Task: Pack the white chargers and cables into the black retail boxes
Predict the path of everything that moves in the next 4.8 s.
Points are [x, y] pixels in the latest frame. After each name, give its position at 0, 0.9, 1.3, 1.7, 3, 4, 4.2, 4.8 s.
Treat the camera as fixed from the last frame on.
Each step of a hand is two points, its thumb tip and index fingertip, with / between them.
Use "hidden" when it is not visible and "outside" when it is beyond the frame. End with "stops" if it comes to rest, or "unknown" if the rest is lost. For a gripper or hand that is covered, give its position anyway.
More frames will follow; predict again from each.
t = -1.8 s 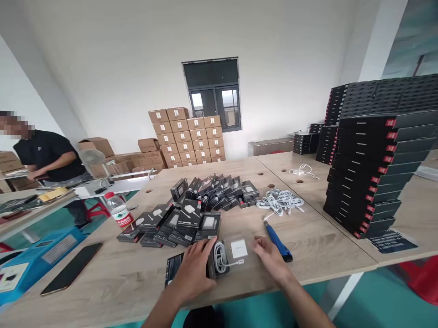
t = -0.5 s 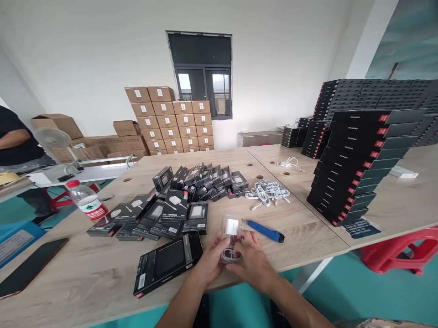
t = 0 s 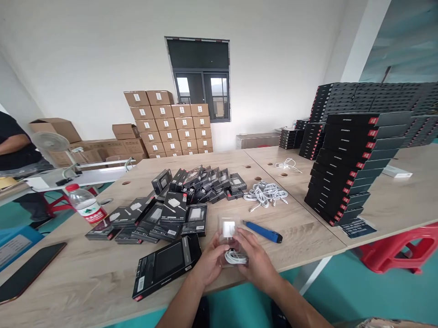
black retail box: [166, 264] [166, 264] [166, 264] [166, 264] [193, 255] [227, 232] [226, 233] [229, 243]
clear tray with white charger: [229, 240] [225, 245] [230, 250] [236, 264] [222, 244] [224, 230] [223, 230] [227, 238]
coiled white cable: [235, 257] [245, 263] [256, 196] hidden hidden hidden hidden hidden
left hand: [231, 243]/[229, 229] [226, 252]/[230, 228] [228, 248]/[230, 236] [220, 247]/[218, 230] [206, 271]/[215, 229] [219, 221]/[203, 203] [218, 222]/[208, 207] [217, 232]/[216, 220]
right hand: [241, 258]/[231, 240] [234, 250]/[230, 232] [250, 198]/[252, 184] [245, 239]/[240, 235] [247, 240]/[238, 227] [230, 204]/[226, 201] [236, 206]/[234, 198] [237, 222]/[236, 222]

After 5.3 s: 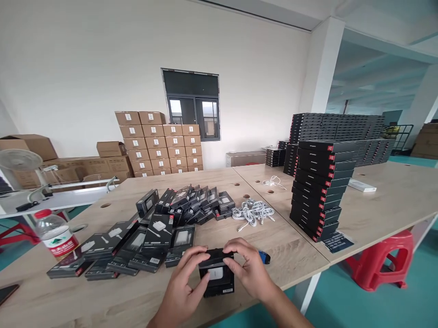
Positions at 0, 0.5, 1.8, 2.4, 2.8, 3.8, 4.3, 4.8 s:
black retail box: [216, 273] [217, 278] [327, 140] [332, 139] stops
blue utility knife: [264, 257] [264, 257] [264, 257] [247, 251] [259, 238] [228, 235] [220, 275] [223, 276]
black retail box: [180, 245] [180, 245] [180, 245] [189, 256] [203, 256] [209, 259] [202, 255] [201, 257]
clear plastic wrap: hidden hidden hidden [189, 256] [202, 257] [208, 259] [202, 256] [201, 258]
right hand: [226, 259]/[224, 257] [226, 262]/[222, 261] [324, 136]/[332, 128] [251, 256]/[250, 251] [257, 246]/[255, 247] [229, 244]/[228, 241] [228, 286]/[224, 272] [229, 288]/[225, 273]

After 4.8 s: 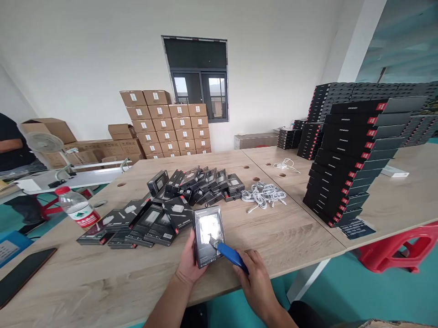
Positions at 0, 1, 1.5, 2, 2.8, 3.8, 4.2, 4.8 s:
blue utility knife: [231, 254] [230, 253] [235, 239] [218, 232] [223, 260] [260, 227] stops
black retail box: [209, 235] [209, 236] [216, 247] [210, 242] [199, 233] [216, 252] [229, 286] [254, 297]
clear plastic wrap: [209, 235] [209, 236] [216, 247] [210, 242] [199, 233] [216, 252] [245, 233] [239, 238]
left hand: [196, 228]/[210, 225] [196, 228]/[211, 224] [206, 230]/[226, 239] unknown
right hand: [237, 263]/[233, 250] [237, 263]/[233, 250] [242, 247]/[240, 235] [225, 240]/[221, 228] [221, 266]/[220, 260] [228, 245]/[235, 260] [248, 214]/[248, 223] [238, 219]/[240, 233]

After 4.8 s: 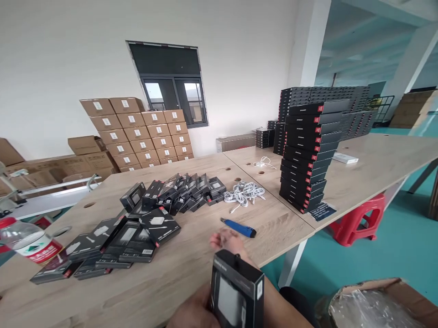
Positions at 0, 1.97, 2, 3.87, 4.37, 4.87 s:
black retail box: [236, 293] [199, 260] [200, 260] [170, 271] [130, 292] [130, 292]
clear tray with white charger: hidden hidden hidden [203, 254] [212, 250] [210, 249]
left hand: [222, 327]/[236, 286] [214, 245]/[197, 231] [216, 246]/[200, 231] [198, 274]/[197, 240] [188, 245]/[197, 245] [210, 252]/[212, 240]
right hand: [220, 222]/[224, 236] [336, 269]/[336, 270] [326, 266]/[324, 266] [209, 250]/[219, 249] [226, 228]/[225, 231] [214, 279]/[216, 274]

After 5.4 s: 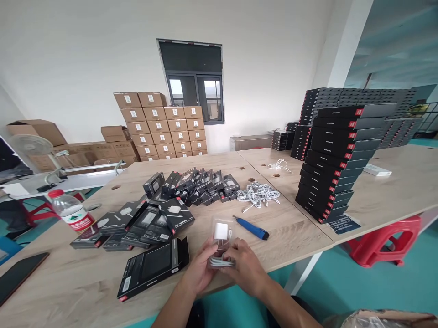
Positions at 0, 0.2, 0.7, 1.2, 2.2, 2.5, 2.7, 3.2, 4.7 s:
black retail box: [153, 267] [153, 267] [153, 267] [153, 267] [153, 267] [153, 267] [153, 267] [153, 267] [181, 255]
clear tray with white charger: [220, 241] [220, 244] [218, 248] [219, 248] [218, 251] [221, 253] [219, 254] [228, 262] [214, 241]
coiled white cable: [220, 261] [233, 244] [231, 249] [226, 265] [236, 267] [243, 256] [244, 238] hidden hidden
left hand: [219, 244]/[223, 235] [218, 247]/[222, 240] [221, 249]/[222, 235] [225, 253]/[226, 243] [223, 258]/[224, 233] [223, 260]/[223, 233] [221, 255]/[220, 234] [226, 261]/[227, 246] [193, 271]/[202, 227]
right hand: [224, 266]/[226, 263] [233, 245]/[236, 252] [227, 252]/[229, 254] [229, 259]/[223, 257] [225, 259]/[219, 240] [232, 247]/[224, 239] [234, 228]/[228, 223] [228, 230]/[226, 224] [241, 234]/[230, 226]

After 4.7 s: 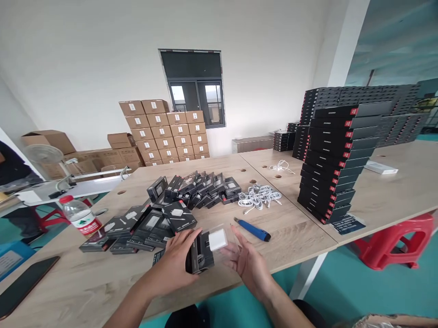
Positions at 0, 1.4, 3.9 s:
black retail box: [183, 256] [219, 234] hidden
left hand: [195, 273]/[204, 229] [212, 216]/[206, 207] [202, 238]/[201, 220]
right hand: [242, 236]/[231, 228] [233, 209]/[235, 210] [277, 186]/[278, 180]

